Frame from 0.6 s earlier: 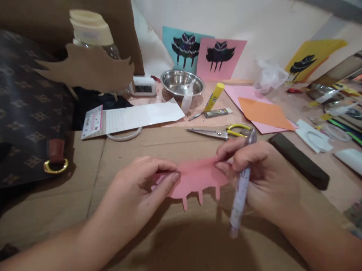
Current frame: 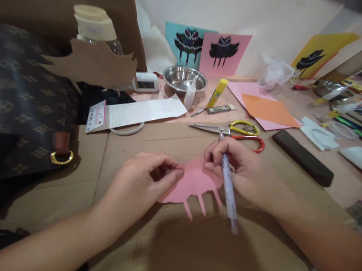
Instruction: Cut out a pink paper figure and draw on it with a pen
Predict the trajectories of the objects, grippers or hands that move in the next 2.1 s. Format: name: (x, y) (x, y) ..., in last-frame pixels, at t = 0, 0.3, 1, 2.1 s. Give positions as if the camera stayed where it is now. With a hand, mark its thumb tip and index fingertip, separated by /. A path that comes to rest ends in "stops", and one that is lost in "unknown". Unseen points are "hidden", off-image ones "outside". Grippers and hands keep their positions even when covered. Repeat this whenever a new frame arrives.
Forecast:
pink paper cutout figure: (192, 181) (186, 183) (184, 186) (189, 182)
lavender pen: (227, 183) (260, 185) (230, 175) (245, 174)
left hand: (178, 171)/(178, 175) (177, 171)/(172, 175) (176, 170)/(172, 165) (176, 193)/(178, 195)
right hand: (206, 164)/(218, 165) (218, 165)/(197, 171) (189, 165)/(200, 169) (201, 157)/(213, 165)

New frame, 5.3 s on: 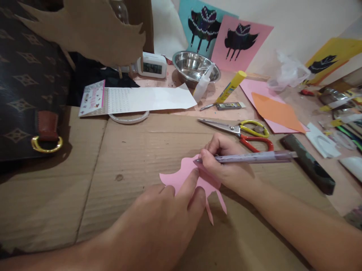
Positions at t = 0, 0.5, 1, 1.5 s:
pink paper cutout figure: (191, 178) (184, 165) (178, 154) (176, 150)
lavender pen: (246, 158) (223, 166) (217, 162) (217, 162)
right hand: (199, 151)/(214, 159) (214, 151)/(203, 149) (267, 116)/(271, 101) (269, 111)/(272, 108)

